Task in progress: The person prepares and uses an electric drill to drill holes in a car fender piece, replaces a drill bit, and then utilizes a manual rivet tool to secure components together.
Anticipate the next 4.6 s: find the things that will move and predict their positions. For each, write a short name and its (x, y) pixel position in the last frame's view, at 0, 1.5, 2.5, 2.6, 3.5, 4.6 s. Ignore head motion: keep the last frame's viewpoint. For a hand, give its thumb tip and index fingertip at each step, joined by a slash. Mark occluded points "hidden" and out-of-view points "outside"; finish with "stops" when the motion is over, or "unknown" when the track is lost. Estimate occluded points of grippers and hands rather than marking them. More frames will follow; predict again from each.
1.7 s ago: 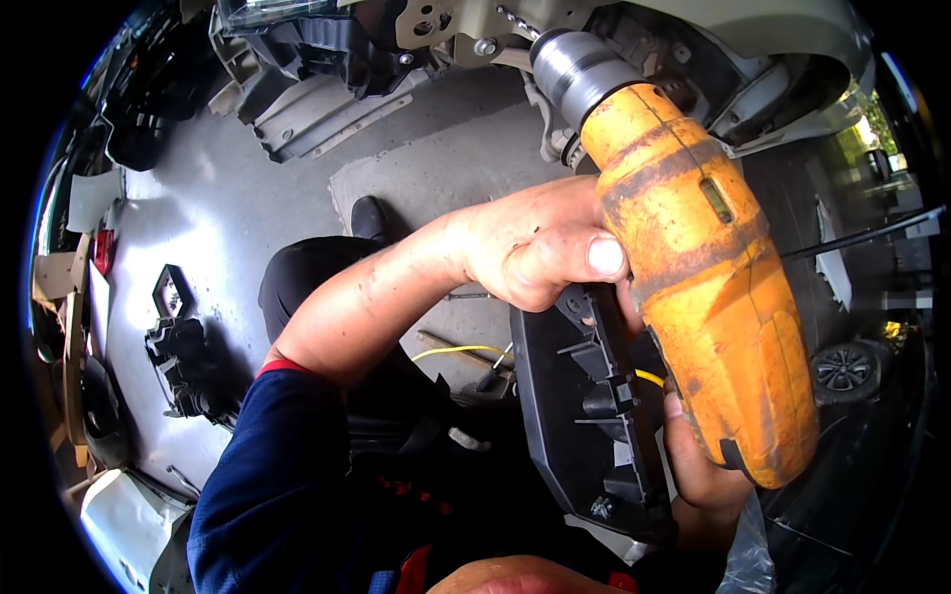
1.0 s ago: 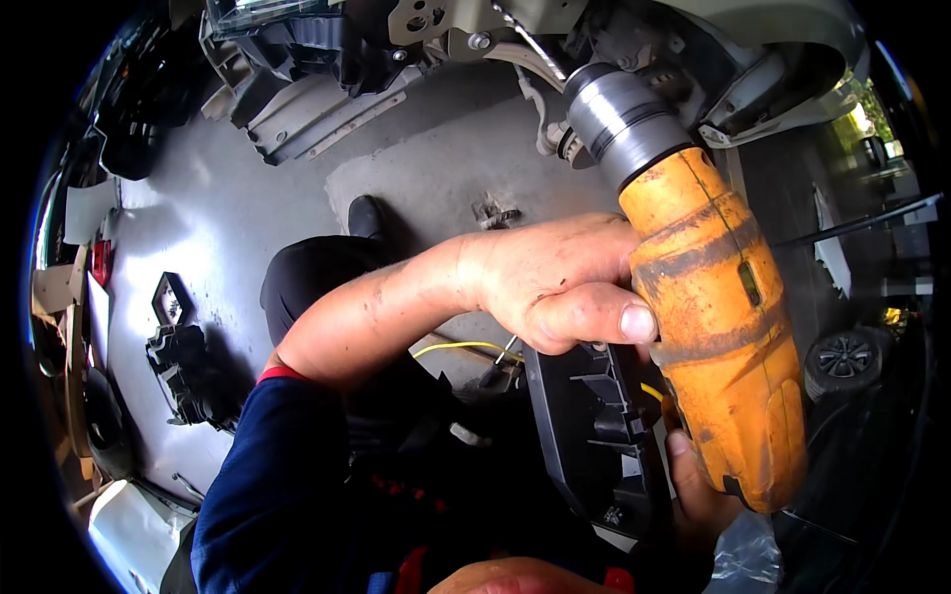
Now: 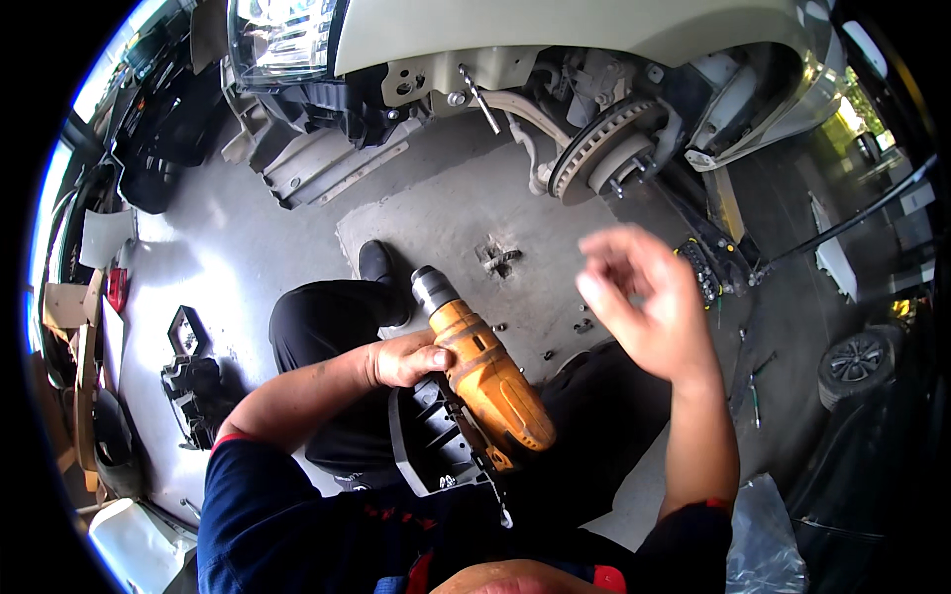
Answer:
orange corded electric drill: (484, 371) (490, 370) (550, 378) (545, 369) (555, 284) (623, 250)
metal twist drill bit: (480, 99) (549, 256) (637, 361) (626, 361) hidden (593, 289)
black plastic bumper bracket: (443, 443) (452, 448) (488, 438) (478, 426) (498, 266) hidden
left hand: (446, 355)/(493, 359) (453, 372)/(506, 353) (531, 386)/(551, 365) (521, 370)/(540, 351) (500, 258)/(517, 277) (572, 282)/(599, 297)
right hand: (577, 287)/(585, 260) (563, 260)/(541, 259) (638, 363)/(625, 358) (630, 358)/(618, 351) (554, 313)/(549, 309) (654, 314)/(593, 298)

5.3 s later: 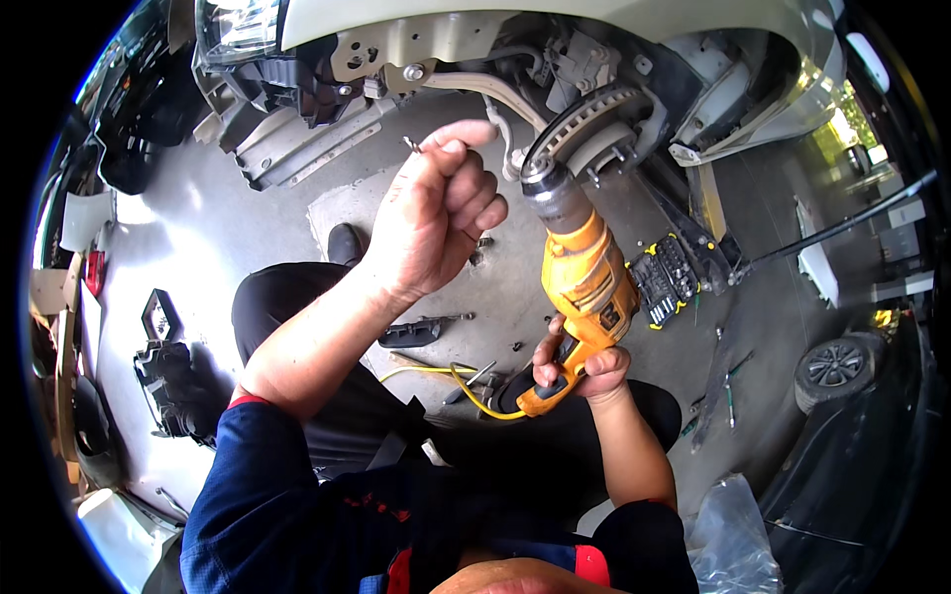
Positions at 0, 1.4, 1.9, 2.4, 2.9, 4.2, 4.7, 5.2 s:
orange corded electric drill: (585, 279) (554, 288) (535, 287) (521, 286) (534, 291) stops
metal twist drill bit: (418, 150) (409, 154) (402, 151) (391, 151) (391, 142) (387, 154) stops
left hand: (441, 140)/(485, 126) (382, 113)/(454, 81) (390, 121)/(447, 109) (372, 129)/(438, 124) (392, 133)/(454, 128) (369, 133)/(439, 124) (369, 131)/(438, 125) (386, 136)/(450, 135)
right hand: (599, 368)/(553, 323) (573, 368)/(527, 325) (544, 367)/(522, 317) (529, 378)/(502, 329) (549, 372)/(508, 332) (560, 370)/(512, 333) (564, 371)/(513, 338) (564, 370)/(513, 341)

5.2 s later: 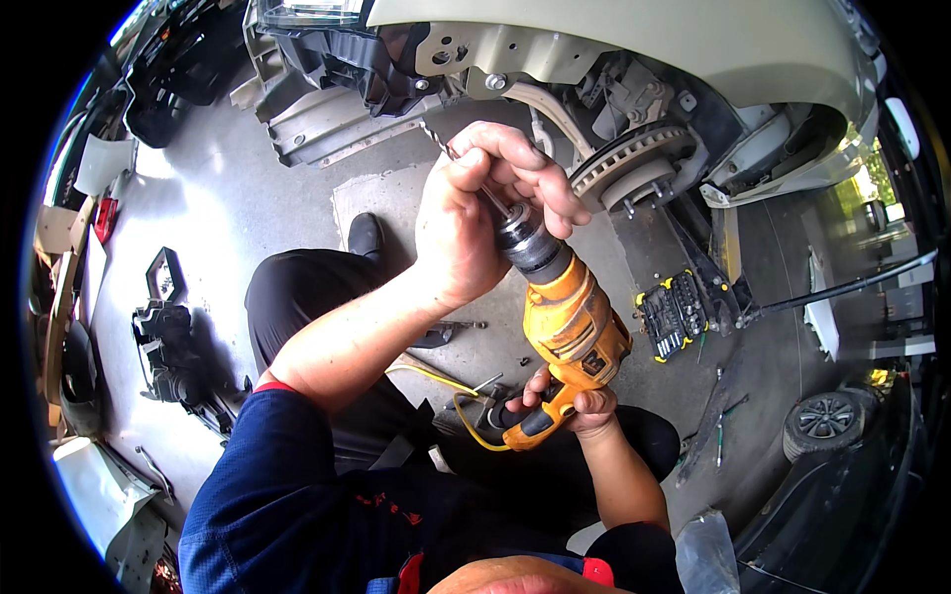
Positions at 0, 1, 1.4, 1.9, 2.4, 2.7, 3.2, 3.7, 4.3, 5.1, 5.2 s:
orange corded electric drill: (572, 322) (567, 321) (565, 322) (562, 316) (550, 314) (553, 314) (685, 346) (707, 308) (739, 297) (738, 309) (723, 300)
metal twist drill bit: (464, 166) (466, 169) (467, 168) (459, 168) (503, 163) (490, 180) (600, 135) (598, 84) (599, 74) (601, 76) (582, 78)
left hand: (464, 148)/(530, 161) (497, 180)/(542, 193) (502, 175)/(544, 198) (498, 172)/(544, 185) (547, 194)/(559, 192) (532, 195)/(537, 209) (644, 156)/(695, 179) (627, 94)/(696, 122) (694, 125)/(770, 203) (678, 123)/(781, 227) (672, 122)/(777, 229)
right hand: (585, 400)/(538, 365) (562, 402)/(530, 361) (560, 402)/(531, 362) (563, 400)/(533, 359) (537, 365)/(564, 312) (538, 370)/(548, 339) (642, 449)/(658, 402) (672, 436)/(697, 378) (706, 426)/(759, 355) (724, 400)/(764, 339) (720, 399)/(761, 336)

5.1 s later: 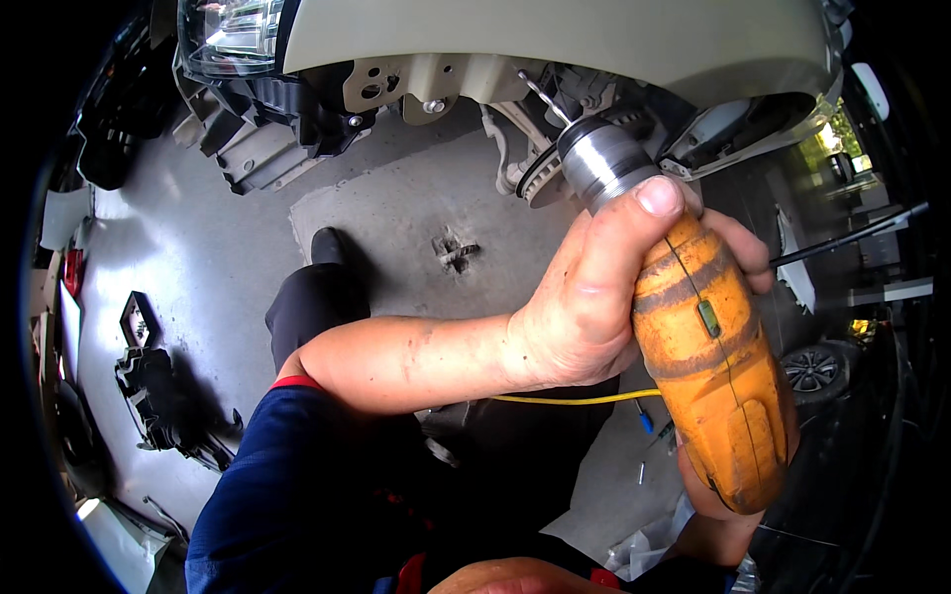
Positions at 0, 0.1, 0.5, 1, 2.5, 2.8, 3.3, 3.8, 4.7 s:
orange corded electric drill: (701, 327) (685, 319) (692, 321) (689, 321) (703, 316) (702, 322) (674, 265) (698, 332) (427, 331)
metal twist drill bit: (544, 98) (524, 101) (536, 101) (533, 101) (535, 94) (543, 95) (535, 88) (528, 82) (528, 82)
left hand: (633, 154)/(745, 249) (626, 152)/(741, 251) (625, 159)/(746, 255) (627, 161)/(746, 261) (639, 152)/(734, 226) (653, 164)/(736, 230) (581, 99)/(709, 168) (669, 193)/(737, 258) (421, 246)/(426, 257)
right hand: (693, 406)/(731, 337) (689, 406)/(728, 334) (698, 406)/(731, 331) (690, 403)/(731, 326) (673, 453)/(684, 384) (666, 452)/(684, 394) (671, 417)/(677, 381) (664, 453)/(681, 402) (568, 189)/(574, 191)

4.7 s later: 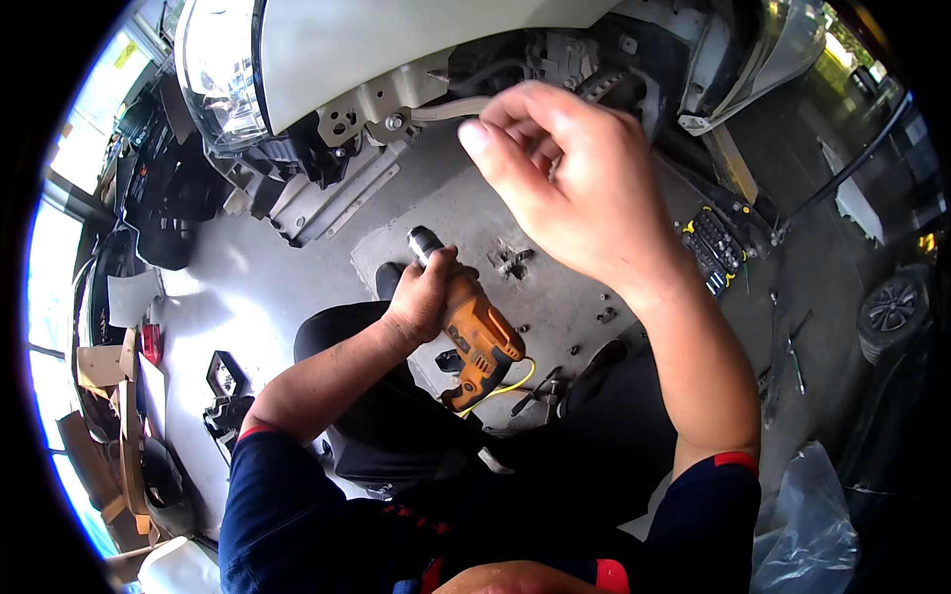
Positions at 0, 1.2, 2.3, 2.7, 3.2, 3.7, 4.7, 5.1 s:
orange corded electric drill: (473, 324) (506, 345) (506, 352) (507, 350) (506, 354) (503, 355) (513, 347) (524, 345)
metal twist drill bit: (444, 79) (472, 76) (440, 81) (473, 95) (475, 90) (424, 113) (490, 111) (469, 98)
left hand: (450, 247)/(461, 257) (506, 265)/(511, 274) (514, 281)/(517, 288) (514, 283)/(518, 287) (513, 282)/(516, 288) (511, 285)/(515, 296) (526, 288)/(519, 300) (541, 287)/(532, 291)
right hand: (479, 138)/(506, 142) (476, 87)/(494, 97) (451, 82)/(474, 98) (480, 118)/(498, 118) (447, 82)/(477, 102) (414, 113)/(428, 113) (497, 116)/(497, 100) (477, 97)/(473, 86)

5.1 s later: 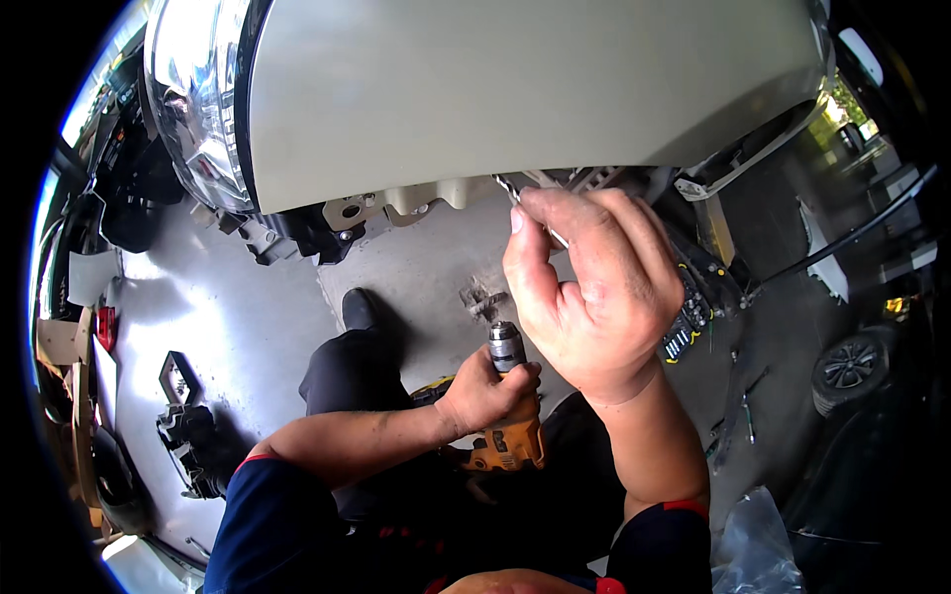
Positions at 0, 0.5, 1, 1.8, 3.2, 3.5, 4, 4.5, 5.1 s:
orange corded electric drill: (511, 422) (518, 427) (519, 431) (514, 434) (503, 439) (504, 437) (496, 422) (498, 419) (538, 410)
metal twist drill bit: (530, 212) (506, 192) (484, 252) (502, 184) (504, 173) (497, 173) (544, 149) (526, 158) (573, 368)
left hand: (534, 368)/(522, 366) (543, 376)/(540, 369) (551, 379)/(536, 373) (540, 384)/(530, 383) (530, 384)/(519, 385) (529, 383)/(518, 383) (516, 370)/(505, 373) (518, 373)/(506, 373) (556, 430)/(546, 397)
right hand: (536, 208)/(541, 202) (526, 201)/(531, 226) (480, 206)/(462, 233) (517, 197)/(507, 247) (532, 189)/(547, 208) (509, 202)/(523, 232) (527, 173)/(520, 157) (518, 185)/(500, 159) (580, 353)/(567, 338)

